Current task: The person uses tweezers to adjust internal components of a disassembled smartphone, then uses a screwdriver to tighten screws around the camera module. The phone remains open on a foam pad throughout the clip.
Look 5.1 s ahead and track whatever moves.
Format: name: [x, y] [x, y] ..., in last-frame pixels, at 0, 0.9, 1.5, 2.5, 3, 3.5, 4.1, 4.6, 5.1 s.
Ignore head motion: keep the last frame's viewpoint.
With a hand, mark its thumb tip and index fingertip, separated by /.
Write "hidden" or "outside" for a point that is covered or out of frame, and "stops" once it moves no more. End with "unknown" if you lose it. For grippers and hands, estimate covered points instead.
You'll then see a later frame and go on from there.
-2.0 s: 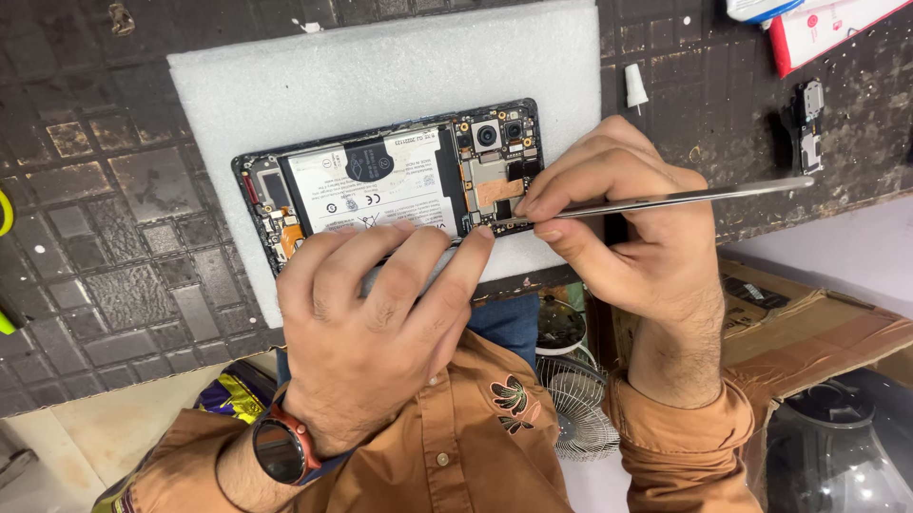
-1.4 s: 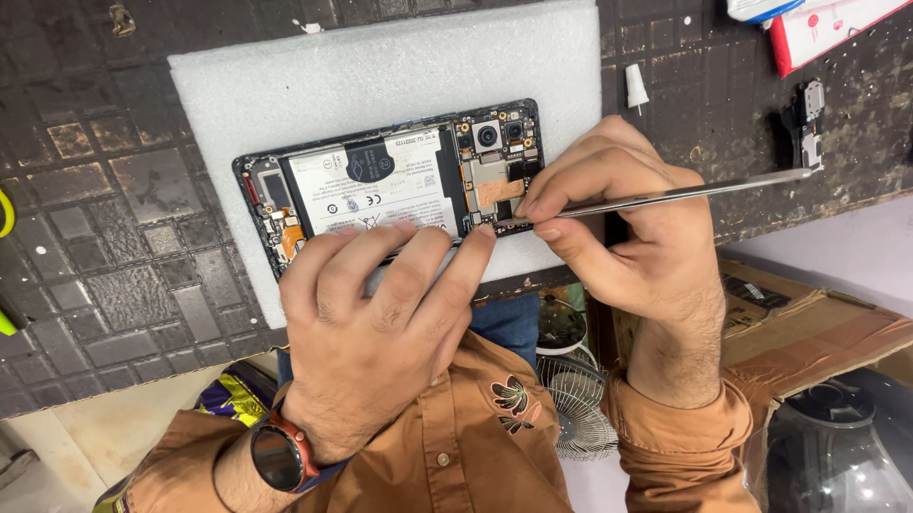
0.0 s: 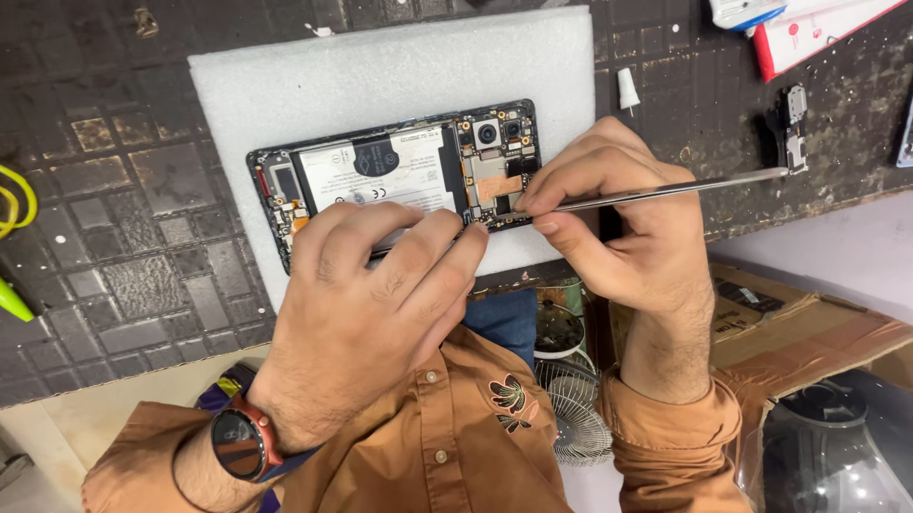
left hand: [462, 273]/[479, 231] [450, 275]/[475, 218] [452, 262]/[467, 207] [446, 266]/[466, 223] [441, 275]/[472, 228] [448, 274]/[472, 227] [443, 283]/[476, 220] [439, 277]/[468, 232] [462, 298]/[485, 223]
right hand: [530, 214]/[543, 202] [524, 221]/[543, 206] [530, 214]/[548, 199] [531, 219]/[547, 204] [524, 234]/[540, 215] [522, 228]/[537, 208] [526, 227]/[545, 207] [533, 229]/[547, 210] [526, 227]/[544, 206]

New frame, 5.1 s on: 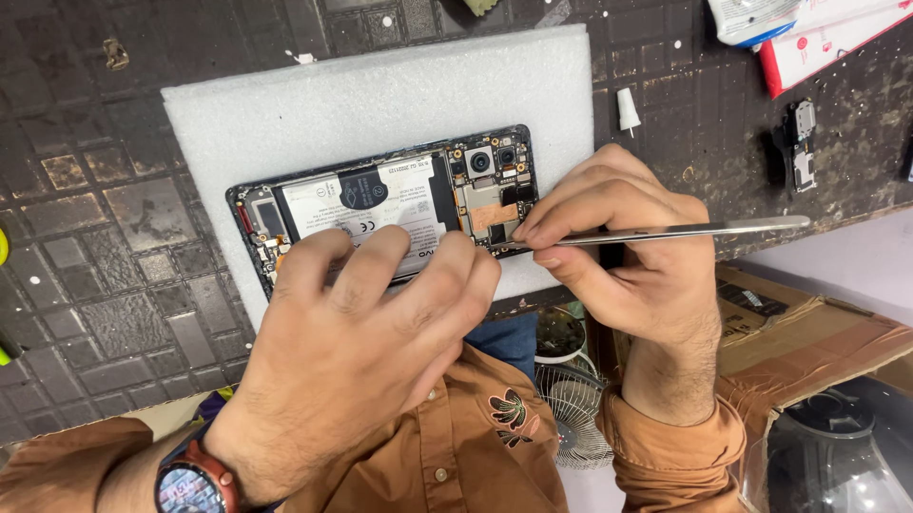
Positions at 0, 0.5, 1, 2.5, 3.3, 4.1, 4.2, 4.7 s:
metal tweezers: [651, 234] [654, 226] [646, 232] [704, 198] [713, 193] [623, 256] [621, 258] [631, 251]
left hand: [459, 329]/[482, 255] [457, 316]/[476, 249] [458, 319]/[471, 259] [453, 315]/[473, 243] [459, 314]/[464, 268] [460, 312]/[447, 252] stops
right hand: [525, 256]/[543, 235] [531, 246]/[550, 229] [528, 257]/[543, 232] [588, 210]/[603, 194] [589, 204]/[608, 188] [507, 246]/[526, 239] [507, 244]/[523, 238] [511, 245]/[535, 240]

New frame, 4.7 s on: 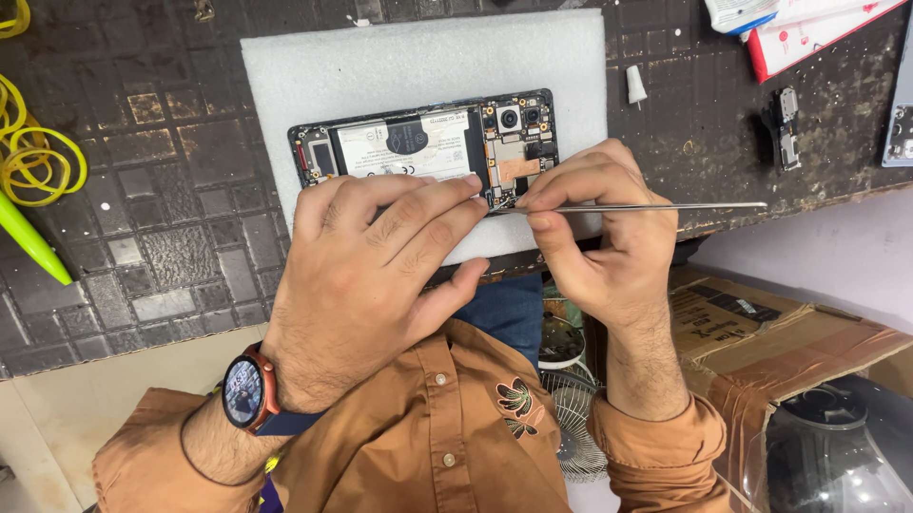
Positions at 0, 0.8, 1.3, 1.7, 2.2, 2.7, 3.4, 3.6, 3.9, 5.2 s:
metal tweezers: [631, 208] [631, 207] [635, 205] [636, 206] [637, 207] [651, 198] [644, 208] stops
left hand: [480, 265]/[472, 206] [479, 263]/[479, 207] [481, 264]/[480, 209] [477, 260]/[483, 211] [477, 254]/[487, 212] [479, 257]/[486, 206] [474, 257]/[492, 207] [470, 257]/[492, 208] [476, 252]/[501, 197] [482, 246]/[505, 192]
right hand: [523, 207]/[545, 202] [523, 203]/[542, 199] [526, 200]/[545, 196] [524, 202]/[543, 198] [524, 204]/[542, 199] [540, 194]/[555, 192] [536, 197]/[556, 197] [534, 195]/[553, 194] [538, 190]/[558, 189] [537, 197]/[553, 196]

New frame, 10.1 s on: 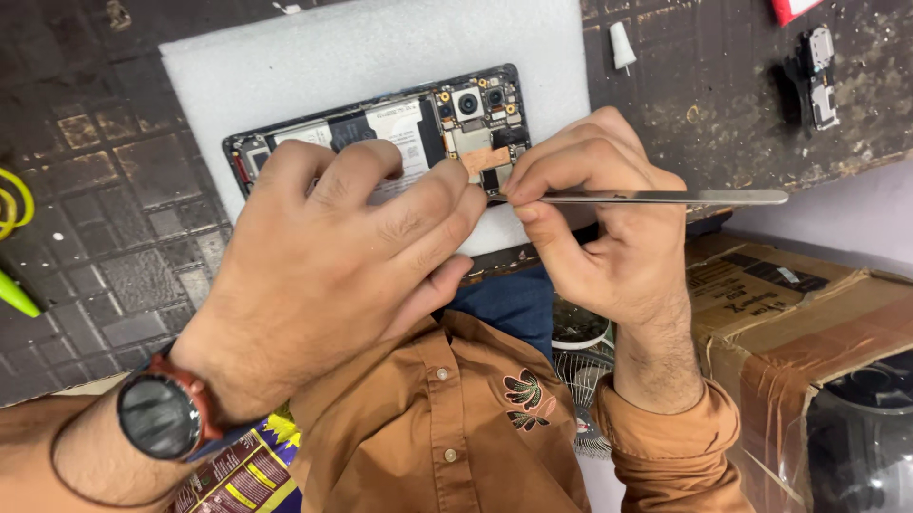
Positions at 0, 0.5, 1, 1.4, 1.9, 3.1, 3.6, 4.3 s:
metal tweezers: [636, 197] [639, 199] [636, 202] [640, 198] [677, 188] stops
right hand: [521, 194]/[533, 195] [508, 191]/[531, 190] [514, 193]/[530, 190] [515, 189]/[532, 186] [543, 183]/[561, 178] [536, 183]/[551, 179] [543, 182]/[556, 182] [543, 188]/[558, 187]

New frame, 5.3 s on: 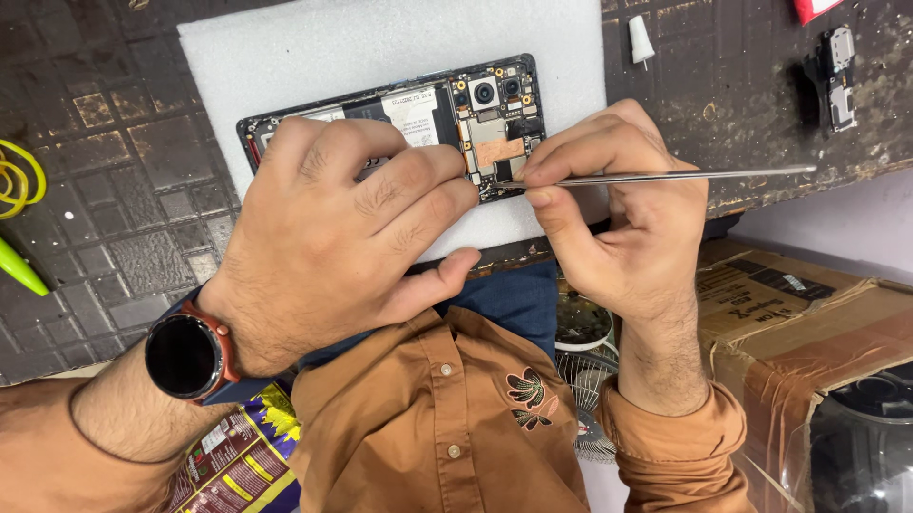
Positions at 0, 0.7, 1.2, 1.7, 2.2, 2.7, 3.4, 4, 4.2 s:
metal tweezers: [656, 177] [665, 172] [692, 159] [720, 135] [751, 136] [686, 80] [664, 82] [656, 72] [657, 69]
left hand: [472, 249]/[464, 184] [472, 249]/[468, 184] [472, 251]/[480, 180] [459, 241]/[463, 185] [461, 274]/[475, 206] [451, 268]/[472, 193] [452, 264]/[471, 202] [450, 252]/[453, 196] [453, 256]/[459, 201]
right hand: [525, 181]/[542, 176] [525, 182]/[541, 180] [554, 171]/[572, 165] [600, 144]/[620, 137] [633, 132]/[650, 117] [668, 117]/[693, 137] [663, 129]/[696, 119] [664, 126]/[685, 124] [664, 126]/[685, 122]

